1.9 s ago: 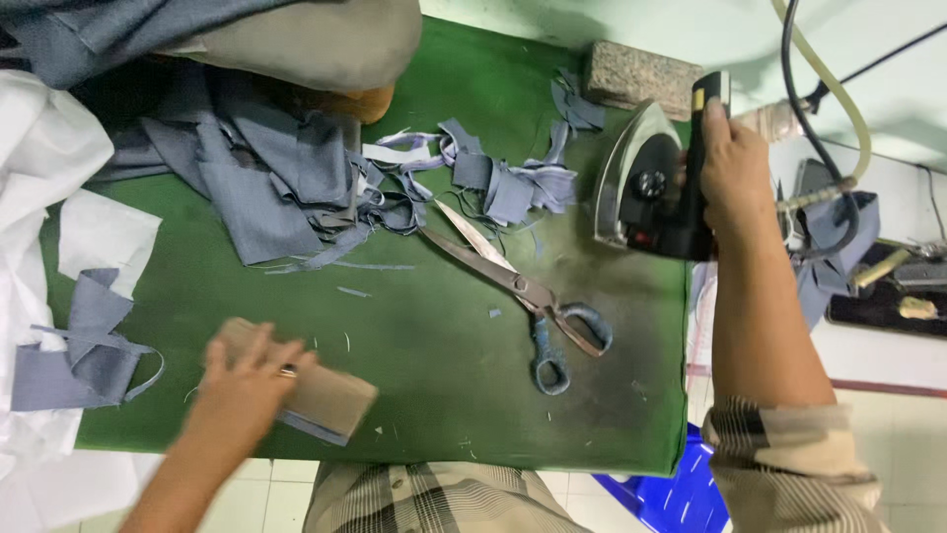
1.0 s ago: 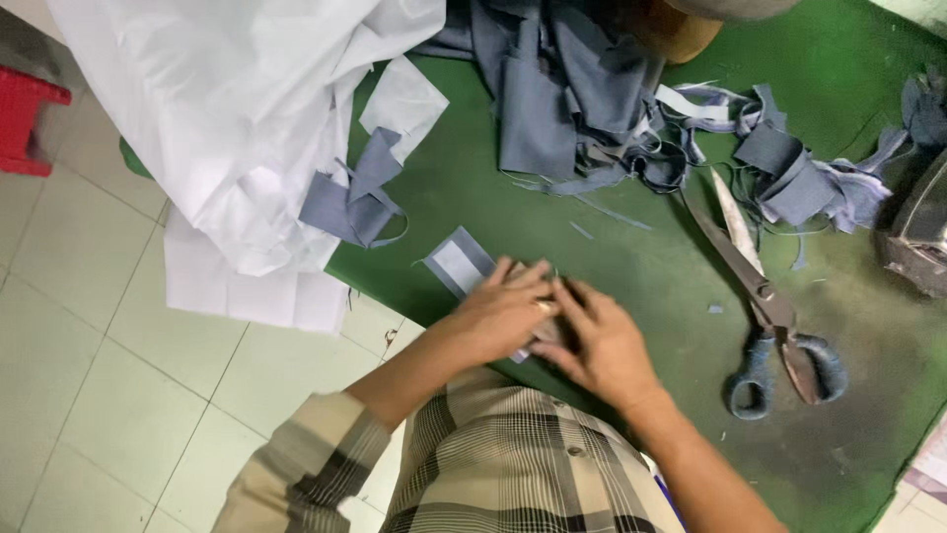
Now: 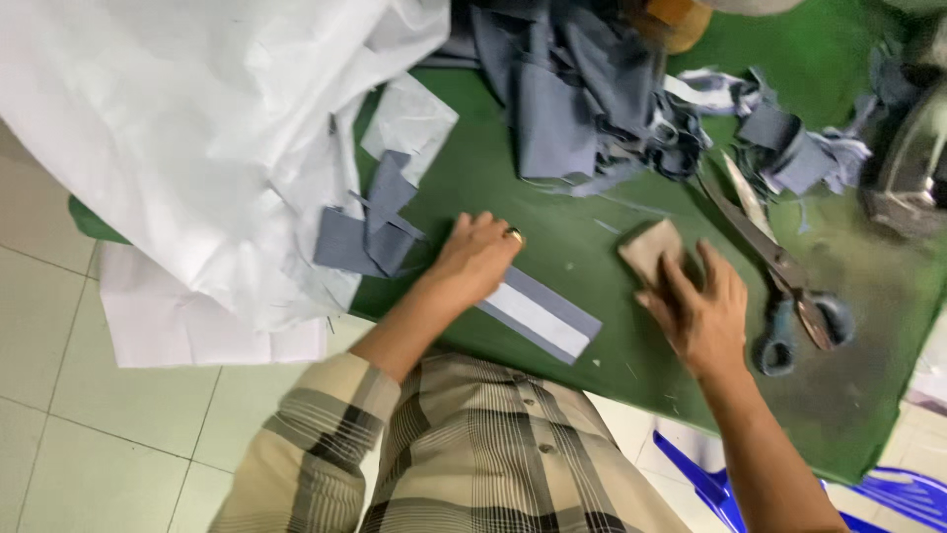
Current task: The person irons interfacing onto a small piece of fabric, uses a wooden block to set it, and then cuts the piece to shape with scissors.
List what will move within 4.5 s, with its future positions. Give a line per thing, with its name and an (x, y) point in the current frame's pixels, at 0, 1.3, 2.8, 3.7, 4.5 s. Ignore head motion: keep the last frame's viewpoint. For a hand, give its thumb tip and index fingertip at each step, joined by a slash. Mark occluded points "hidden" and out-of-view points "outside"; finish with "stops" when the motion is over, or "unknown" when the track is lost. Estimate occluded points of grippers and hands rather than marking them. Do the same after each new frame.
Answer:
wooden block: (673, 278) (700, 280) (802, 218) (809, 226) (809, 226)
blue fabric strip with white interfacing: (533, 309) (860, 326) (879, 328) stops
short blue fabric strip: (370, 225) (370, 225) (387, 191) (556, 279) (582, 274)
left hand: (498, 277)/(510, 260) (494, 275)/(489, 274) (383, 202)/(383, 197) (434, 219)/(428, 211) (446, 188)/(438, 166)
right hand: (645, 304)/(662, 265) (875, 353)/(855, 383) (670, 253)/(712, 218) (646, 328)/(653, 326) (681, 292)/(685, 296)

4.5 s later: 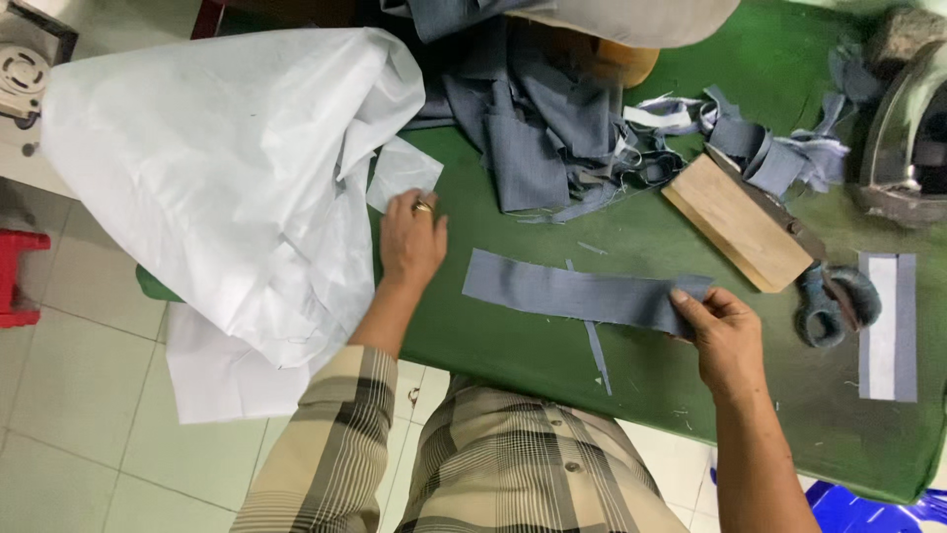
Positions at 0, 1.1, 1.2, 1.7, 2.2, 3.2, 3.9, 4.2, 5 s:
short blue fabric strip: (584, 295) (591, 243) (692, 152) (674, 126) stops
long irregular blue fabric remnant: (525, 133) (421, 105) (434, 107) (521, 192) (521, 201) (571, 213) (573, 216) (586, 197) (657, 237)
wide blue fabric offcut: hidden hidden hidden hidden hidden (426, 189) (416, 199) (419, 195) (420, 208)
left hand: (446, 225)/(437, 207) (259, 127)/(267, 120) (261, 174)/(272, 156) (593, 431)/(586, 406) (470, 216)/(436, 205) (419, 290)/(401, 287) (382, 310)/(368, 302) (382, 314)/(372, 305) (467, 299)/(465, 284)
right hand: (680, 302)/(686, 306) (704, 212)/(708, 230) (772, 160)/(779, 168) (690, 303)/(683, 305) (590, 346)/(615, 336) (699, 302)/(704, 312) (631, 273)/(655, 262) (673, 269)/(676, 264) (765, 372)/(756, 387)

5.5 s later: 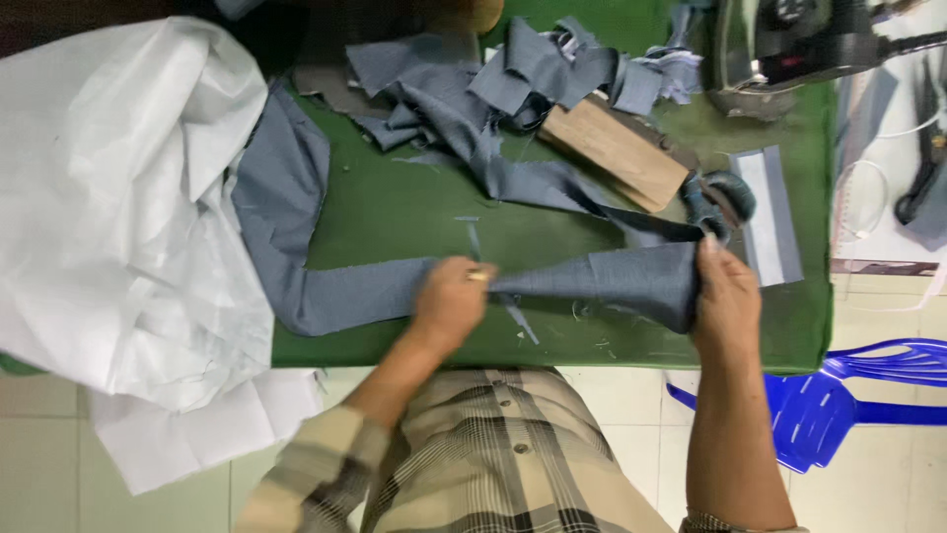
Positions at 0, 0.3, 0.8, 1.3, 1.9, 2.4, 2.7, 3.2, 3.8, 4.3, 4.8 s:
large blue-handled scissors: (688, 163) (688, 163) (688, 163) (682, 155) (692, 254) (579, 351) (504, 416) (490, 369) (620, 365) (578, 310) (594, 306)
long irregular blue fabric remnant: (555, 200) (498, 198) (472, 155) (472, 155) (472, 155) (472, 155) (472, 155) (472, 155) (472, 155) (458, 140) (450, 120)
wide blue fabric offcut: (284, 215) (295, 170) (255, 192) stops
small pentagonal blue fabric piece: hidden (542, 221) (542, 269) (542, 269) (542, 269) (543, 276) (548, 277) (544, 277) (540, 269) (435, 284) (438, 281)
left hand: (477, 290)/(489, 276) (258, 233)/(280, 191) (409, 313)/(431, 287) (449, 311)/(435, 267) (421, 289)/(428, 283) (452, 329)/(451, 321) (466, 320)/(454, 328) (457, 331)/(456, 324) (521, 328)/(526, 279) (405, 350)/(413, 297) (491, 312)/(497, 262)
right hand: (699, 252)/(685, 265) (624, 174)/(617, 211) (687, 217)/(694, 218) (709, 226)/(716, 169) (687, 341)/(715, 315) unknown

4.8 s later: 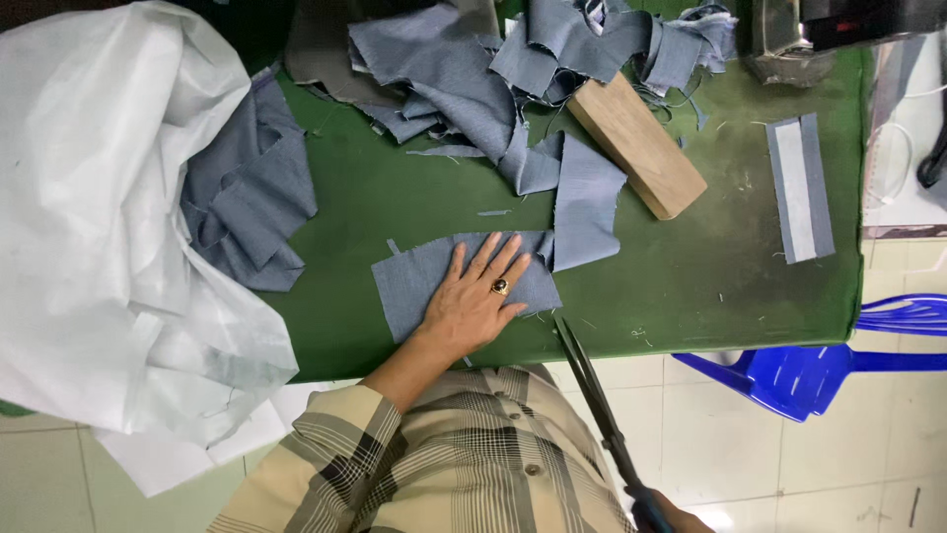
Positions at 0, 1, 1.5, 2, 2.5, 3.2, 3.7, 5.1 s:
black and steel steam iron: (821, 27) (821, 27) (821, 27) (821, 27) (821, 27) (821, 27) (821, 27) (615, 270)
wooden block: (636, 147) (636, 147) (636, 147) (636, 147) (632, 124) (623, 82) stops
large blue-handled scissors: (635, 299) (668, 288) (733, 196) stops
long irregular blue fabric remnant: (488, 126) (488, 126) (488, 126) (402, 61) (265, 93) stops
small pentagonal blue fabric piece: (466, 281) (457, 277) (328, 215) (166, 342) (249, 304) (541, 250) stops
left hand: (525, 310)/(529, 259) (492, 268)/(479, 227) (332, 240)/(306, 217) (143, 367)/(120, 385) (269, 318)/(248, 314) (393, 250)/(370, 212) (542, 297)/(537, 245) (415, 249)/(407, 228)

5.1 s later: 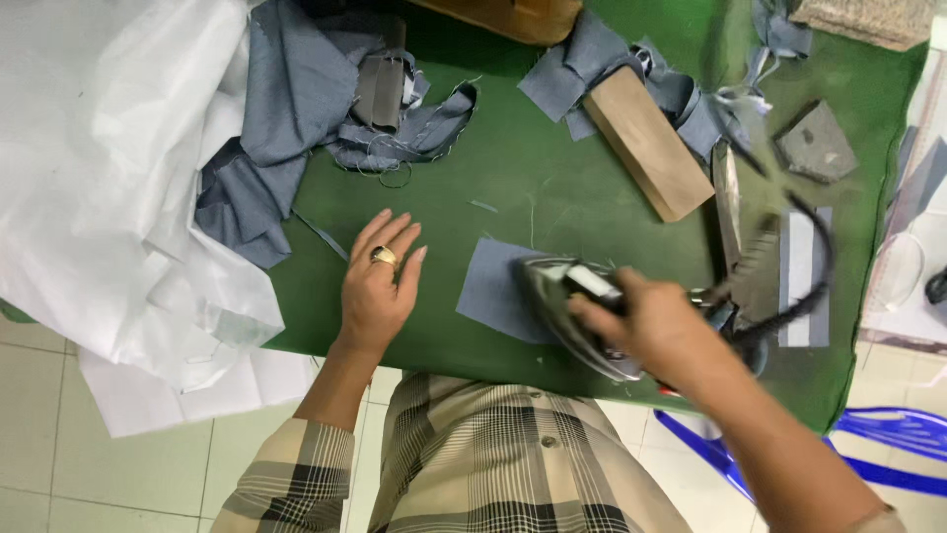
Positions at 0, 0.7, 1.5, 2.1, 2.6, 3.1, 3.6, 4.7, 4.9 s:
black and steel steam iron: (607, 318) (534, 309) (605, 308) (591, 251) (550, 314) (614, 380) (794, 410) (830, 100) (830, 100)
wooden block: (648, 144) (648, 144) (660, 142) (563, 104) (447, 243) (484, 264) (557, 338) (399, 251) (417, 246)
left hand: (421, 256)/(419, 235) (336, 301)/(334, 284) (644, 169)/(718, 127) (563, 162)/(593, 85) (461, 261)/(439, 214) (486, 307)/(510, 268) (550, 372)/(587, 345) (418, 283)/(407, 238) (411, 262)/(401, 237)
right hand: (581, 312)/(613, 297) (480, 362)/(516, 332) (556, 334)/(586, 301) (533, 262)/(554, 247) (506, 344)/(510, 324) (578, 409)/(597, 387) (783, 386)/(794, 387) unknown

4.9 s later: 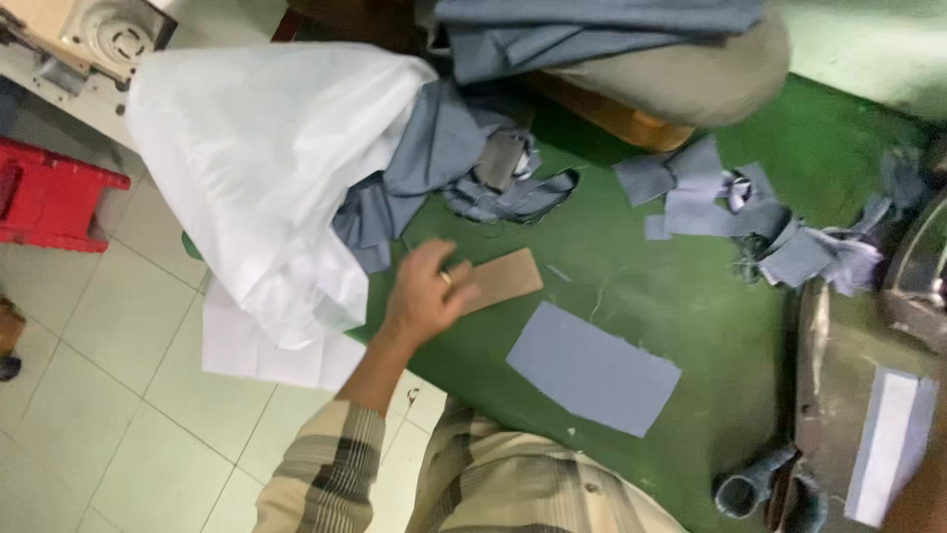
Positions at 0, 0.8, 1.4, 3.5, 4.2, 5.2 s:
wooden block: (482, 284) (575, 229) (660, 264) stops
large white interfacing sheet: (274, 170) (257, 182) (247, 191) (442, 119) (391, 163) (539, 152)
left hand: (473, 296)/(471, 273) (227, 145)/(230, 173) (209, 163)/(221, 173) (162, 54)/outside (438, 366)/(443, 352) (509, 103)/(504, 95)
right hand: (896, 297)/(903, 295) (564, 269)/(601, 216) (343, 249)/(373, 241) (814, 354)/(807, 310) (600, 359)/(597, 349) (759, 326)/(821, 275)

